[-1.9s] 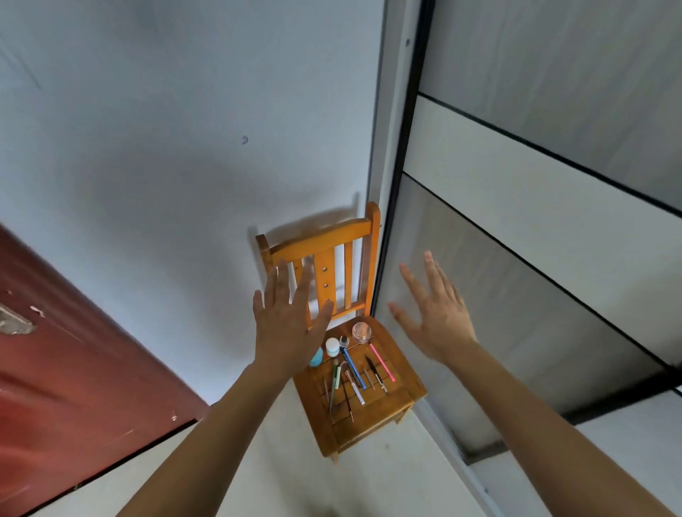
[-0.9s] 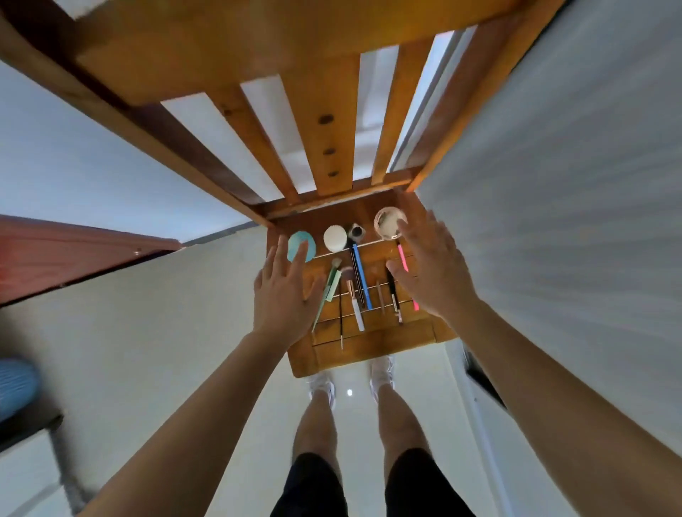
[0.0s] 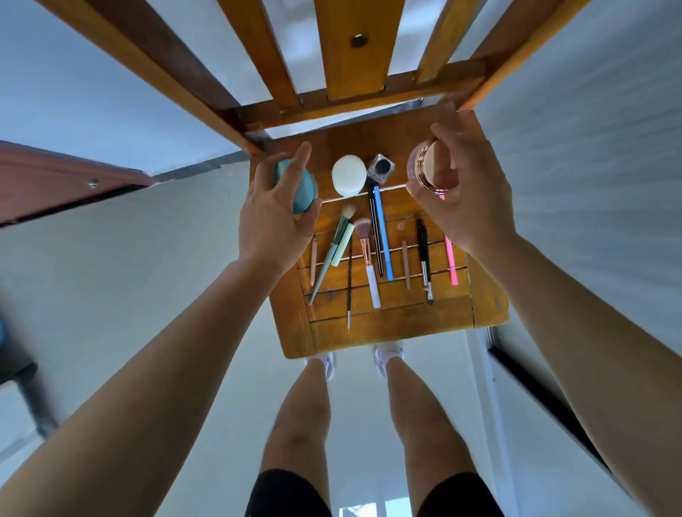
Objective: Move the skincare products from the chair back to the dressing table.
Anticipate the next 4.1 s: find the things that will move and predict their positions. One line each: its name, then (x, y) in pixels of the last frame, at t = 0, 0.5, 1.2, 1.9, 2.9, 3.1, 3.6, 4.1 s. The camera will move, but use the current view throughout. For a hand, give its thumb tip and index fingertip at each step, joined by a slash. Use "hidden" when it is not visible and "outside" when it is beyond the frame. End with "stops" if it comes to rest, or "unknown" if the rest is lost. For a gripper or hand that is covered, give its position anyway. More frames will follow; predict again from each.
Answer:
teal round jar: (296, 187) outside hidden hidden outside outside outside outside
clear jar with rose-gold lid: (432, 166) (404, 197) hidden hidden outside outside outside outside

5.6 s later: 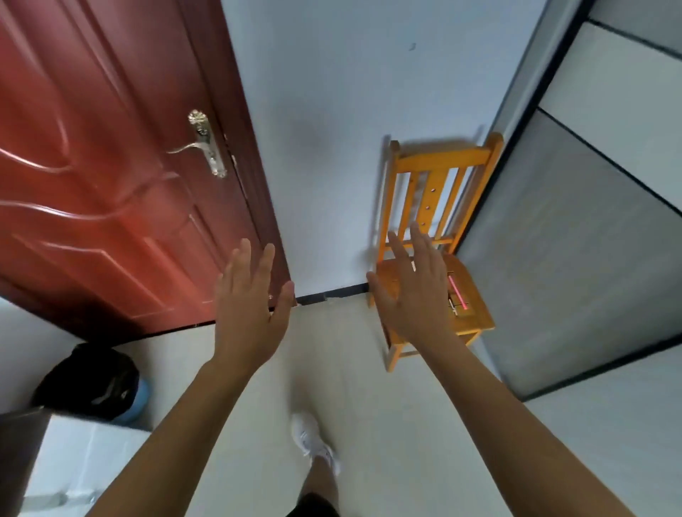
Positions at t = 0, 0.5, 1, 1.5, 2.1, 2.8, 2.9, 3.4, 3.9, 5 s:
small white jar: hidden (413, 267) (413, 267) (413, 267) (410, 263) (362, 173) (324, 179) hidden hidden hidden
small glass bottle with black cap: hidden (424, 266) (424, 266) (424, 266) (432, 269) (389, 154) (357, 147) outside outside outside
left hand: (286, 284)/(269, 249) (423, 186)/(415, 165) (433, 229)/(417, 217) (417, 270)/(403, 256) (418, 266)/(404, 258) (372, 187)/(348, 173) (336, 193)/(305, 177) unknown
right hand: (372, 272)/(393, 234) (467, 198)/(488, 175) (455, 244)/(459, 230) (427, 272)/(429, 257) (430, 272)/(430, 267) (389, 166)/(387, 151) (360, 160)/(355, 144) outside outside outside

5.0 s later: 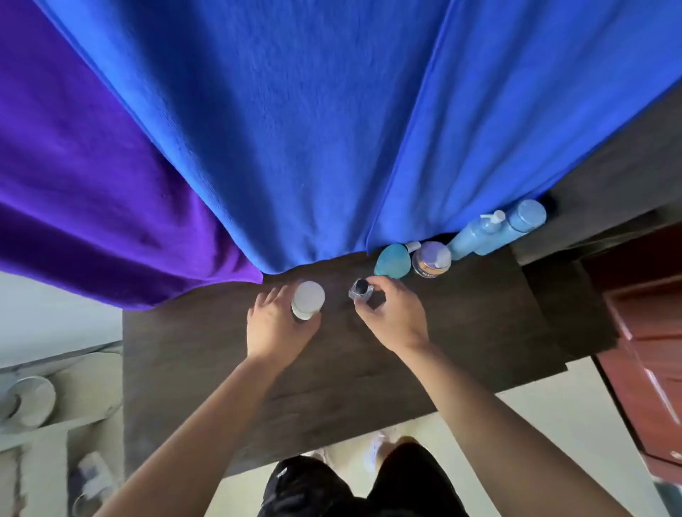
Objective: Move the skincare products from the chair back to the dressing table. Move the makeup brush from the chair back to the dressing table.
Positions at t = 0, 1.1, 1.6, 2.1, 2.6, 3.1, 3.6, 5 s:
small white jar: (307, 300) (315, 284) stops
left hand: (317, 311)/(302, 281) (446, 307)/(434, 249) outside unknown
right hand: (358, 298)/(364, 282) (542, 329)/(591, 293) unknown

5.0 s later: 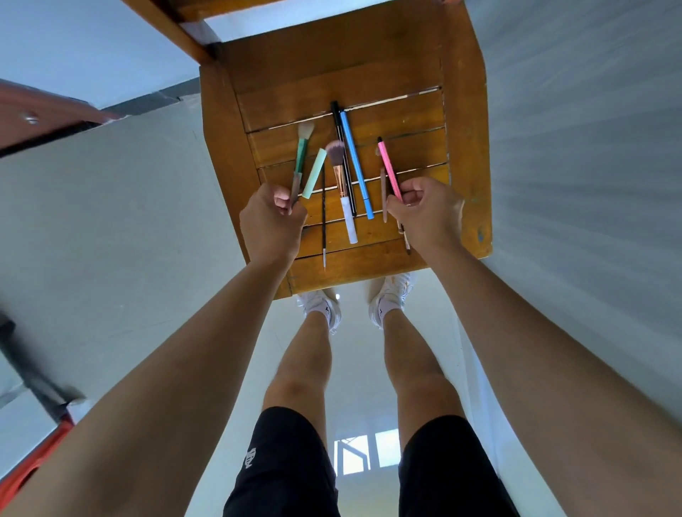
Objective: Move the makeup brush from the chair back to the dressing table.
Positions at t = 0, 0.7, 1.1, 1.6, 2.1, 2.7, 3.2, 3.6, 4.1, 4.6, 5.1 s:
green makeup brush bunched with a small tan brush: (298, 168) (287, 168) outside hidden hidden outside outside outside outside outside outside
pink makeup brush bunched with black pencils: (393, 183) (409, 190) (404, 116) hidden hidden outside outside outside outside outside outside
left hand: (300, 199)/(290, 195) (291, 203)/(284, 197) (23, 210)/(34, 177) unknown
right hand: (388, 193)/(396, 188) (394, 192)/(401, 192) (353, 139)/(369, 149) unknown

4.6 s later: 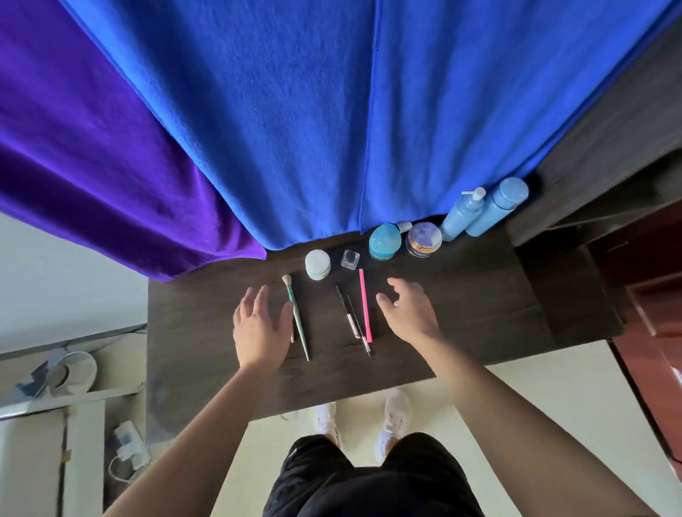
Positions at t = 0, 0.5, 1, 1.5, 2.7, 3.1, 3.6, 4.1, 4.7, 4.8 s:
left hand: (288, 305)/(266, 292) (438, 279)/(433, 220) outside unknown
right hand: (379, 294)/(389, 279) (562, 347)/(642, 321) unknown

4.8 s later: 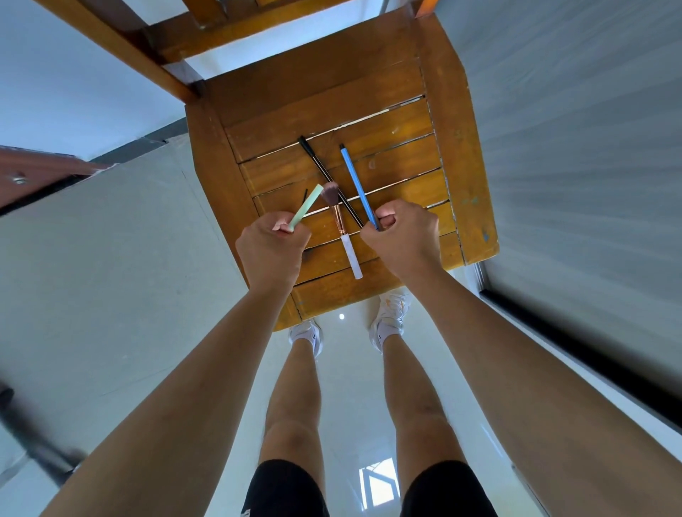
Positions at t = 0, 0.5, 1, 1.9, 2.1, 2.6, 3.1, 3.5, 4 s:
mint stick bunched with a thin black brush: (305, 208) (275, 180) hidden hidden hidden outside outside outside outside
blue makeup brush bunched with a small tan brush: (360, 189) (377, 153) hidden hidden hidden outside outside outside outside
left hand: (301, 218)/(296, 216) (273, 195)/(266, 195) unknown
right hand: (365, 220)/(375, 214) (379, 204)/(392, 197) unknown

